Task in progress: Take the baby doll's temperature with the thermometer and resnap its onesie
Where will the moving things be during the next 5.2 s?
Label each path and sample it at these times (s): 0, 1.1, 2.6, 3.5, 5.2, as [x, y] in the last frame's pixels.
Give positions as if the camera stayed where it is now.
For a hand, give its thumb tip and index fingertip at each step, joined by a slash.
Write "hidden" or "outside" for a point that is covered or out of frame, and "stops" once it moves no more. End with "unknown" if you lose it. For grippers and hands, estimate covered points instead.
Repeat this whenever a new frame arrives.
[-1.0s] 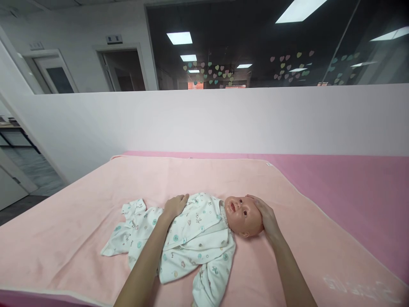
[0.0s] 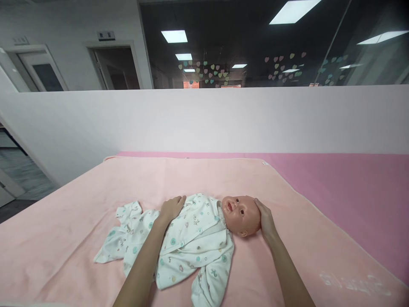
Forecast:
white patterned baby onesie: [187, 236] [184, 237] [182, 242] [181, 240] [183, 245]
left hand: [186, 196]/[184, 206] [193, 196]/[196, 193] [215, 218]/[216, 217] [212, 216]/[218, 216] [210, 218]/[212, 220]
right hand: [255, 199]/[249, 197] [251, 206]/[248, 202] [294, 277]/[292, 270] [215, 222]/[209, 216] [216, 223]/[211, 220]

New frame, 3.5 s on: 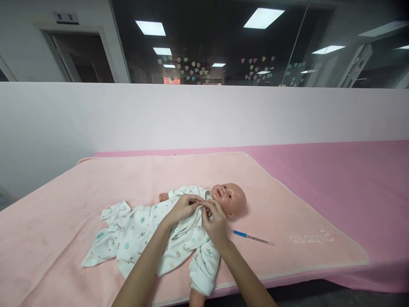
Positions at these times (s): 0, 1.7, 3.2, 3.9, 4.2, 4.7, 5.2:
left hand: [203, 203]/[208, 203] [201, 205]/[203, 208] [193, 222]/[197, 206] [194, 220]/[190, 202] [194, 220]/[192, 207] [187, 224]/[192, 206] [192, 225]/[195, 218]
right hand: [206, 208]/[200, 204] [208, 209]/[202, 207] [208, 209]/[206, 201] [197, 219]/[192, 215] [197, 221]/[193, 217] [202, 216]/[196, 214] [202, 216]/[195, 212]

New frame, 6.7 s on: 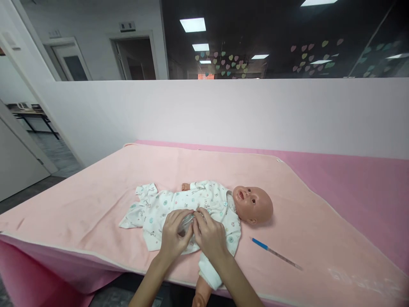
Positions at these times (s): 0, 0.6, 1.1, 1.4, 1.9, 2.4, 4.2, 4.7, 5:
left hand: [191, 224]/[194, 214] [192, 223]/[194, 218] [188, 221]/[188, 225] [191, 222]/[192, 218] [189, 221]/[194, 217] [186, 221]/[187, 226] unknown
right hand: [197, 221]/[192, 214] [201, 219]/[198, 221] [203, 221]/[199, 222] [202, 220]/[197, 218] [201, 219]/[195, 217] [203, 216]/[199, 215] [287, 260]/[283, 254] [289, 269]/[280, 261] [289, 264]/[286, 261]

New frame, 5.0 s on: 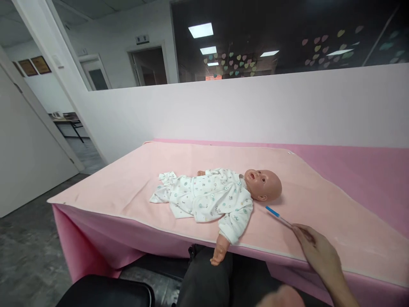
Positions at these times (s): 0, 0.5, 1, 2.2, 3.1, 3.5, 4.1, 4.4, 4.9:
pen-like thermometer with blue cap: [286, 222] [283, 188] [267, 193] [271, 207] [277, 212] stops
right hand: [293, 229]/[291, 229] [302, 193]/[297, 201] [280, 183]/[290, 204] [283, 202]/[289, 220] [235, 186]/[227, 177] [237, 185]/[231, 179] [236, 184]/[232, 183] [240, 185]/[235, 181] [223, 189]/[216, 182]

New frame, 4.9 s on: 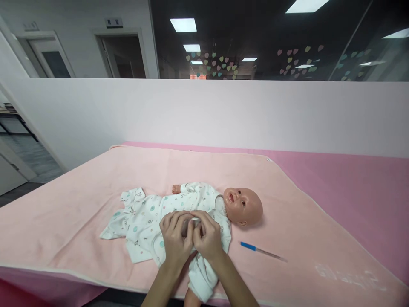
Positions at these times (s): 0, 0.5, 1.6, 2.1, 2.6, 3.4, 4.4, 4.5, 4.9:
pen-like thermometer with blue cap: [262, 252] [262, 252] [262, 252] [262, 252] [262, 252] [257, 239] [223, 213] [214, 204] hidden
left hand: [190, 222]/[194, 219] [189, 221]/[192, 216] [174, 227]/[174, 224] [175, 228]/[175, 224] [164, 221]/[168, 218] [204, 217]/[208, 209] [193, 184]/[196, 192] [199, 180]/[198, 189] [203, 191]/[204, 189]
right hand: [198, 224]/[190, 215] [199, 219]/[196, 208] [184, 225]/[178, 225] [190, 223]/[184, 222] [263, 256]/[258, 244] [279, 264]/[273, 252] [238, 225]/[233, 215] [226, 209]/[219, 202] [207, 187]/[204, 181]

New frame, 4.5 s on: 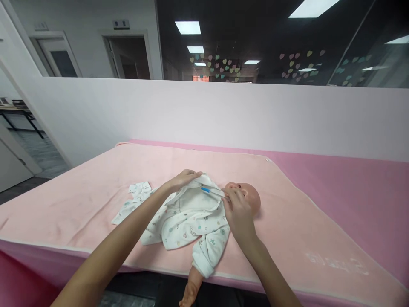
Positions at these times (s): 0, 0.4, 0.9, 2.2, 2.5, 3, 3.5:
left hand: [202, 173]/[201, 181] [207, 182]/[207, 180] [173, 201]/[183, 202] [187, 182]/[188, 187] stops
right hand: [227, 197]/[221, 191] [210, 181]/[207, 175] [225, 197]/[217, 197] [252, 184]/[245, 184] [262, 184]/[253, 182] [257, 186]/[250, 182] [257, 186]/[251, 183]

